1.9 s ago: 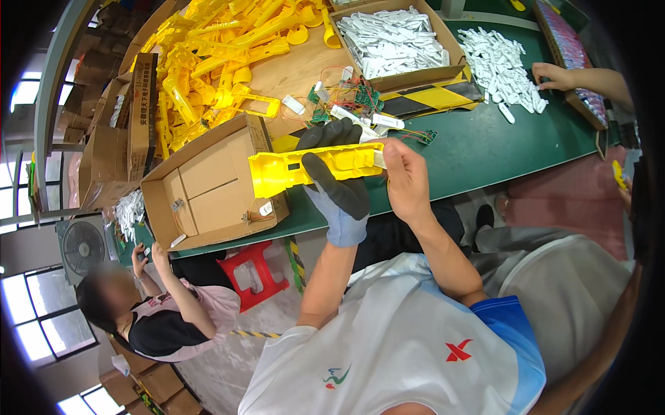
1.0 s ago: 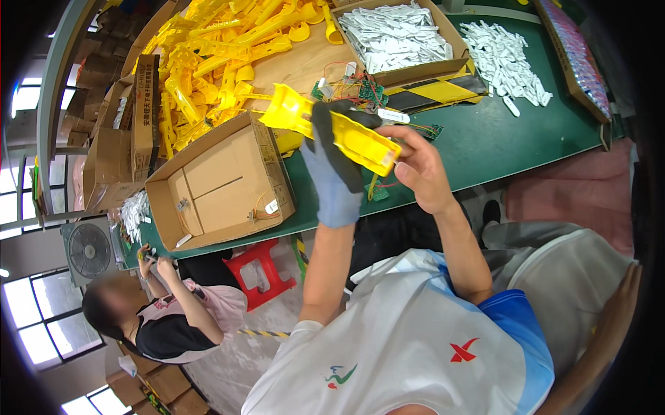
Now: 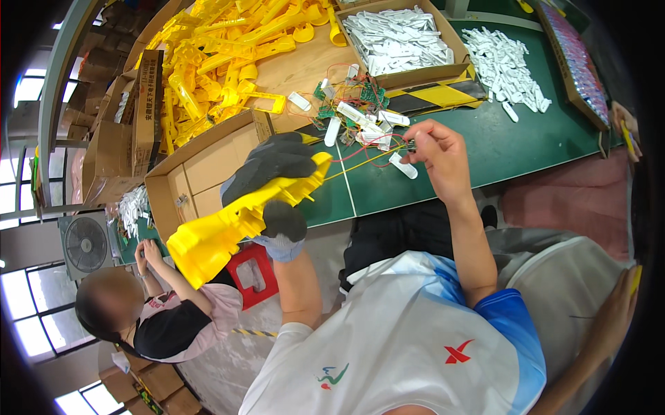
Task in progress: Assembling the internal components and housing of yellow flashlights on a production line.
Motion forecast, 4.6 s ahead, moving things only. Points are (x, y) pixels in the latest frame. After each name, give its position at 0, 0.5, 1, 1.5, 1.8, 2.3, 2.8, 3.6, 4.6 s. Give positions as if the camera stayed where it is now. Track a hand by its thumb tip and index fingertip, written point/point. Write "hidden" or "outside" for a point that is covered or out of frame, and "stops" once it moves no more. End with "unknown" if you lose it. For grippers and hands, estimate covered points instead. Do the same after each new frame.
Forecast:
yellow flashlight housing half: (249, 216) (372, 190) (320, 167) (341, 182) (330, 175) (342, 177) (373, 178) (373, 178) (379, 186)
green circuit board with wired battery: (409, 146) (383, 158) (386, 173) (386, 184) (371, 165) (379, 165) (367, 171) (373, 163) (378, 167)
left hand: (263, 208)/(259, 167) (380, 189)/(368, 156) (344, 162)/(331, 150) (370, 185)/(363, 169) (354, 174)/(346, 168) (362, 179)/(349, 170) (348, 162)/(378, 165) (364, 168)/(375, 158) (366, 176)/(375, 163)
right hand: (408, 141)/(403, 136) (372, 126)/(386, 159) (387, 169)/(379, 156) (373, 123)/(353, 114) (385, 171)/(379, 149) (389, 173)/(388, 156) (376, 167)/(373, 157) (377, 157)/(379, 140) (388, 171)/(382, 157)

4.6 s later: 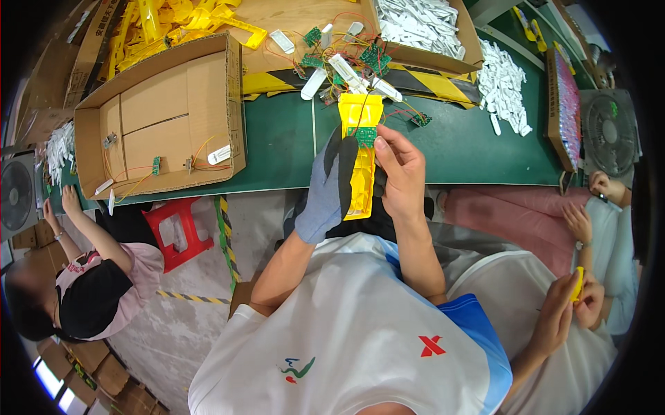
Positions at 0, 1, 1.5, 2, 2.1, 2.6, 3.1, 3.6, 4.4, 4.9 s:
yellow flashlight housing half: (361, 158) (333, 164) (342, 143) (346, 151) (347, 153) (350, 146) (354, 141) (361, 136) (523, 94) (525, 103)
green circuit board with wired battery: (363, 137) (332, 148) (340, 116) (343, 123) (345, 125) (350, 126) (356, 124) (368, 126) (524, 96) (527, 92)
white plastic switch cover: hidden hidden (390, 112) (379, 139) (379, 143) (363, 125) (365, 123) (373, 121) hidden hidden
left hand: (350, 144)/(359, 131) (339, 149)/(335, 124) (346, 119)/(347, 107) (364, 139)/(350, 110) (361, 135)/(351, 110) (347, 132)/(344, 112) (353, 131)/(350, 113) (364, 132)/(360, 108) (274, 104)/(278, 68) (244, 49)/(250, 30)
right hand: (374, 144)/(368, 127) (449, 33)/(452, 28) (392, 118)/(381, 109) (372, 151)/(373, 128) (372, 150)/(374, 131) (360, 138)/(359, 121) (364, 137)/(364, 117) (374, 148)/(378, 116) (523, 95)/(538, 97) (423, 116)/(423, 111)

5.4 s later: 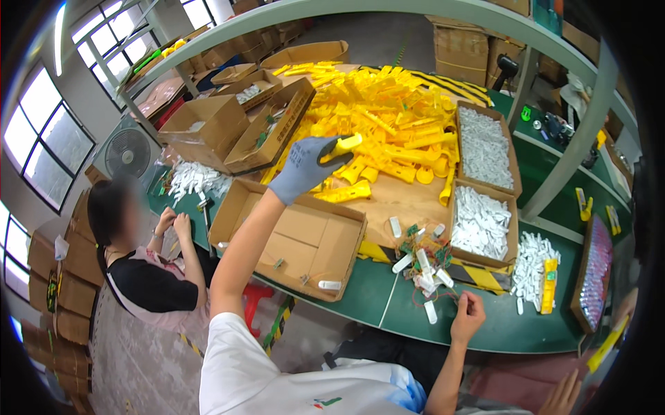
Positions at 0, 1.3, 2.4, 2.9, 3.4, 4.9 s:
yellow flashlight housing half: (341, 147) (402, 203) stops
yellow flashlight housing half: hidden (376, 249) (391, 289) (406, 285) (397, 271) (398, 272)
green circuit board with wired battery: hidden hidden (462, 285) (461, 286) (458, 297) (465, 303)
left hand: (348, 159)/(346, 139) (345, 257)/(366, 251) (399, 295)/(401, 289) (418, 293)/(416, 280) (412, 281)/(403, 267) (407, 277)/(416, 274)
right hand: (465, 296)/(464, 294) (446, 285)/(450, 279) (492, 251)/(488, 255) (500, 289)/(495, 280) (433, 300)/(445, 296) (419, 301)/(445, 268)

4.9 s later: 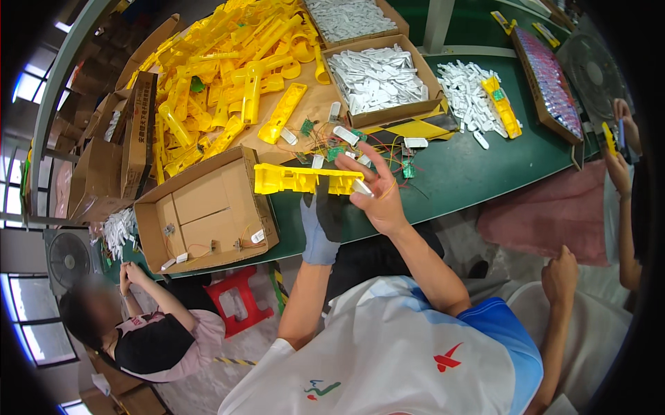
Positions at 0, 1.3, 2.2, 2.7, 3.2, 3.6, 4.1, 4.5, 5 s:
yellow flashlight housing half: (310, 181) (261, 135) (316, 177) (318, 176) (320, 180) (302, 185) (264, 199) (349, 221) (316, 204)
green circuit board with wired battery: (407, 169) (379, 187) (351, 175) (363, 167) (346, 176) (369, 163) (357, 177) (344, 187) (344, 192)
left hand: (322, 179)/(333, 171) (280, 148)/(268, 137) (329, 188)/(320, 168) (327, 184)/(315, 165) (337, 191)/(314, 169) (317, 192)/(297, 176) (287, 206)/(241, 200) (329, 225)/(331, 202) (322, 198)/(327, 178)
right hand: (350, 198)/(360, 145) (373, 203)/(358, 203) (360, 160)/(347, 159) (371, 149)/(358, 157) (354, 189)/(352, 178) (372, 175)/(374, 164) (367, 174)/(359, 167) (352, 182)/(345, 176) (371, 186)/(364, 167)

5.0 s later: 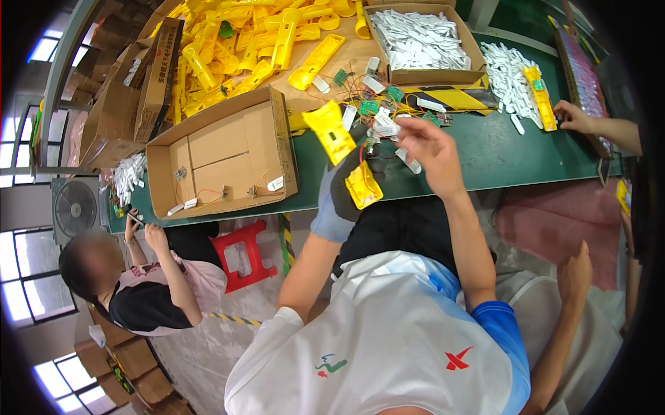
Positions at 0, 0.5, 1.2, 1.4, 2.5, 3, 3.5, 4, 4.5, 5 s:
yellow flashlight housing half: (343, 154) (314, 159) (309, 158) (343, 167) (356, 168) (358, 168) (360, 171) (368, 179) (360, 181) (377, 172)
green circuit board with wired battery: (374, 145) (392, 149) (391, 166) (388, 170) (364, 153) (362, 151) (360, 154) (370, 164) (356, 162) (375, 153)
white plastic switch cover: (517, 124) (517, 124) (517, 124) (517, 124) (517, 124) (517, 124) (517, 124) (517, 124) (506, 125) (494, 125)
left hand: (350, 148)/(358, 129) (340, 158)/(325, 138) (308, 148)/(311, 131) (359, 173)/(359, 157) (335, 156)/(357, 152) (342, 160)/(352, 148) (351, 163)/(358, 154) (361, 179)/(356, 161) (344, 164)/(350, 143) (374, 155)/(375, 144)
right hand: (405, 142)/(399, 122) (400, 147)/(397, 135) (400, 165)/(384, 129) (402, 172)/(374, 135) (380, 155)/(375, 144) (375, 153)/(372, 142) (374, 156)/(370, 145) (381, 166)/(377, 154) (504, 113)/(507, 112) (498, 128)/(502, 132)

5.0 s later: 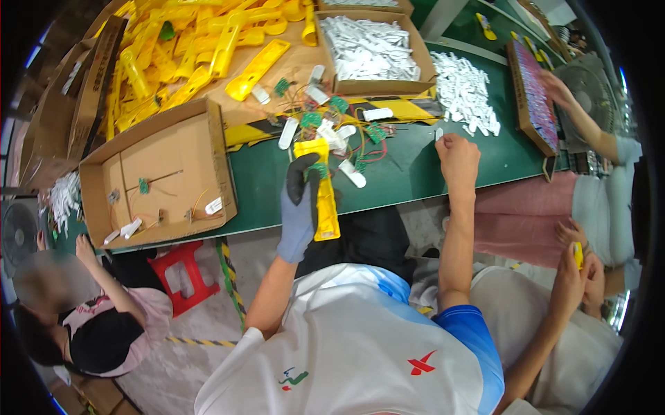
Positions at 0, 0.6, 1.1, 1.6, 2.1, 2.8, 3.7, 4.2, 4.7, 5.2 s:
yellow flashlight housing half: (319, 190) (321, 183) (320, 183) (321, 177) (323, 180) (325, 181) (333, 173) (335, 177) (332, 171) (338, 171)
green circuit board with wired battery: (317, 170) (322, 172) (321, 170) (327, 167) (324, 168) hidden (339, 163) (342, 166) (338, 156) (344, 157)
white plastic switch cover: (439, 135) (331, 169) (332, 170) (331, 169) (330, 168) (337, 167) (347, 161) (346, 164) (340, 152) (346, 154)
left hand: (316, 172)/(316, 160) (319, 178)/(315, 162) (321, 175)/(317, 161) (328, 178)/(320, 159) (324, 170)/(319, 161) (322, 183)/(322, 168) (333, 173)/(330, 157) (339, 175)/(336, 161) (334, 166)/(332, 152) (340, 164)/(336, 151)
right hand: (442, 138)/(446, 141) (338, 178)/(336, 175) (335, 184)/(330, 167) (340, 186)/(336, 173) (334, 183)/(331, 158) (343, 183)/(340, 162) (352, 174)/(349, 154) (353, 179)/(350, 157) (345, 171)/(345, 149) (352, 167)/(349, 149)

